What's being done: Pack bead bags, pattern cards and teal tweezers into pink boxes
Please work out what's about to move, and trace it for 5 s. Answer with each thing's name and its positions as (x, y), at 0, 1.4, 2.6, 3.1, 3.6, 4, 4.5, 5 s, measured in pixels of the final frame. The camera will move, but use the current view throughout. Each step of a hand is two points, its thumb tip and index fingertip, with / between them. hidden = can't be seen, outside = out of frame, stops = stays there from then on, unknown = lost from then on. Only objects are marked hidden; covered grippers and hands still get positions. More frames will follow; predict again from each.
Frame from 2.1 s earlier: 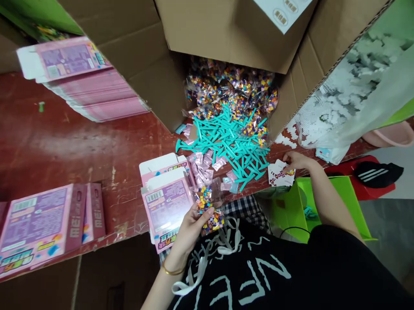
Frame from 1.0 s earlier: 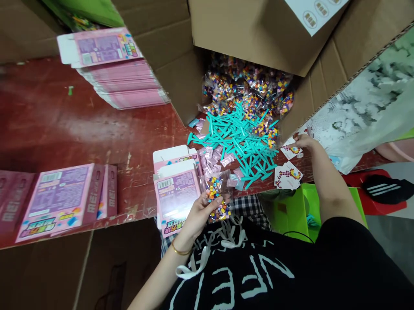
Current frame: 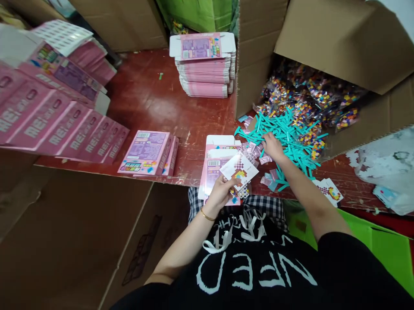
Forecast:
pink printed box: (218, 172) (218, 172) (224, 194) (236, 214) (235, 215) (237, 217) (137, 153) (131, 151)
pink printed box: (220, 144) (220, 144) (220, 144) (220, 144) (220, 144) (220, 144) (225, 167) (229, 167)
clear bag of colorful beads: (239, 189) (224, 187) hidden hidden hidden hidden hidden hidden
white pattern card: (239, 170) (225, 169) (215, 163) hidden hidden hidden hidden hidden
teal tweezers: hidden (222, 166) (208, 163) hidden hidden hidden hidden hidden
white plastic pegboard: (245, 189) (233, 154) hidden hidden hidden hidden hidden hidden
left hand: (241, 180)/(237, 173) (229, 177)/(223, 160) (220, 183)/(208, 175) (229, 194)/(222, 188) (224, 186)/(223, 184) (234, 194)/(224, 183) (116, 153)/(117, 147) (215, 183)/(205, 165)
right hand: (263, 142)/(261, 138) (223, 160)/(225, 152) (214, 157)/(208, 156) (244, 192)/(247, 191) (241, 185)/(238, 183) (243, 197)/(240, 190) (236, 174)/(236, 174) (219, 159)/(221, 145)

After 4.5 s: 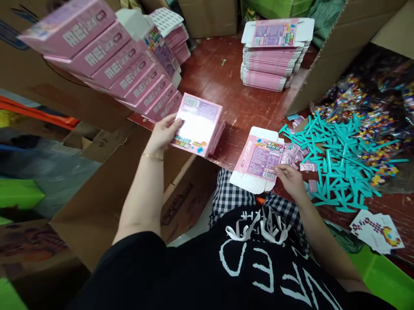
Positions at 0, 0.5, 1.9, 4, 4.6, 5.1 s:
pink printed box: (260, 159) (262, 160) (268, 205) hidden (250, 164) (250, 164)
clear bag of colorful beads: hidden hidden hidden hidden (304, 187) (286, 191)
left hand: (184, 120)/(185, 116) (251, 172)/(246, 152) (267, 175)/(260, 167) unknown
right hand: (276, 170)/(275, 169) (259, 150)/(263, 137) (280, 181)/(280, 183) (361, 159)/(359, 148) (319, 174)/(311, 166) (303, 190)/(301, 189)

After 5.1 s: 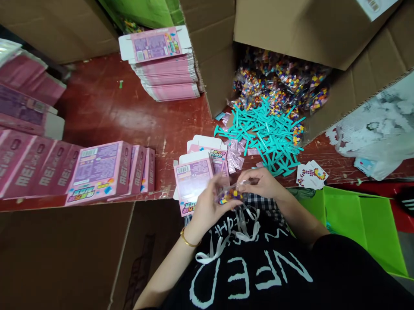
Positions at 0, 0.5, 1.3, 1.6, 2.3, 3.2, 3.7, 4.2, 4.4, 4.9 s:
clear bag of colorful beads: (230, 195) (242, 190) (233, 173) (233, 176) (240, 186) (244, 178) (241, 195) (237, 193) (235, 194) (206, 172)
white pattern card: hidden hidden hidden (318, 177) (316, 172) (346, 140) (248, 174) (234, 174) (227, 172) (199, 170)
teal tweezers: hidden hidden hidden hidden hidden hidden hidden (242, 159) (232, 168) (216, 159)
white plastic pegboard: hidden hidden hidden hidden hidden hidden (252, 193) (249, 185) hidden hidden
left hand: (241, 203)/(227, 182) (249, 200)/(243, 204) (237, 175)/(236, 170) (232, 168)/(224, 162) (246, 182)/(241, 182) (249, 174)/(245, 170) (247, 179)/(242, 174) (238, 173)/(236, 166) (236, 172)/(235, 168) (209, 180)/(189, 168)
right hand: (239, 188)/(240, 186) (241, 172)/(245, 177) (240, 180)/(240, 173) (233, 170)/(235, 166) (313, 168)/(322, 169) (334, 139)/(338, 141) (268, 139)/(267, 134) (252, 173)/(242, 171) (242, 195)/(233, 188) (209, 156)/(213, 144)

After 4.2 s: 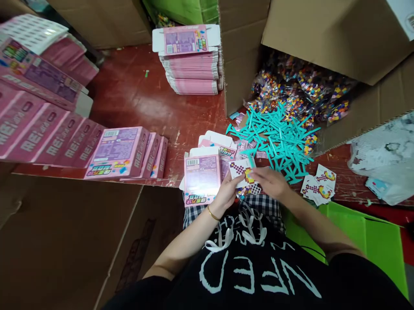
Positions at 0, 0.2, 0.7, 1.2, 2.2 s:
pink printed box: (202, 177) (202, 177) (201, 179) (206, 181) (213, 205)
clear bag of colorful beads: (242, 193) (239, 193) (214, 167) (195, 148) hidden
white pattern card: (244, 173) (237, 171) (212, 165) (196, 137) hidden
teal tweezers: (251, 160) (240, 167) (226, 157) (211, 132) hidden
left hand: (246, 173)/(243, 167) (244, 172)/(242, 168) (216, 176)/(199, 162) (206, 182)/(186, 170) (202, 187)/(202, 186)
right hand: (259, 175)/(249, 172) (246, 195)/(238, 187) (220, 152)/(224, 141) (206, 131)/(210, 125) (201, 181)/(205, 181)

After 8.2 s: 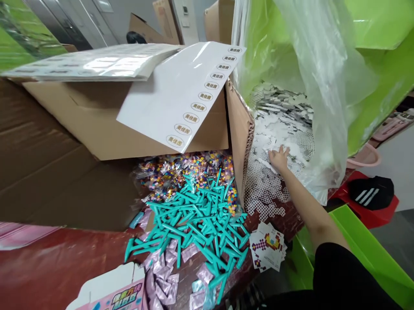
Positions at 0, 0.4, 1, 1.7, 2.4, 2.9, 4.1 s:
pink printed box: (113, 294) outside outside outside outside outside outside
right hand: (268, 151)/(271, 151) (276, 165)/(274, 163) outside outside outside outside (203, 294)/(196, 291)

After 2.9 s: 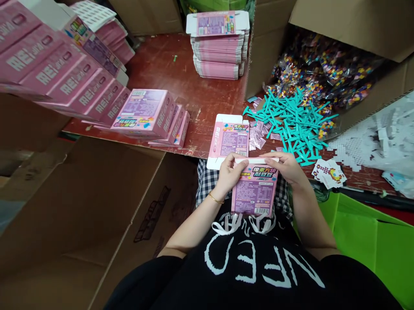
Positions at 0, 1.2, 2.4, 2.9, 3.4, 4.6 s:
pink printed box: (254, 188) (245, 175) (225, 151) stops
clear bag of colorful beads: hidden hidden hidden (262, 160) (266, 182) (261, 169)
white pattern card: hidden (329, 171) (329, 171) (329, 171) (326, 169) (343, 143)
left hand: (247, 161)/(243, 161) (245, 178)/(236, 155) (224, 145)/(209, 130) (262, 170)/(259, 149) (271, 186)/(269, 184) (260, 161)/(258, 164)
right hand: (263, 160)/(258, 159) (268, 155)/(266, 151) unknown

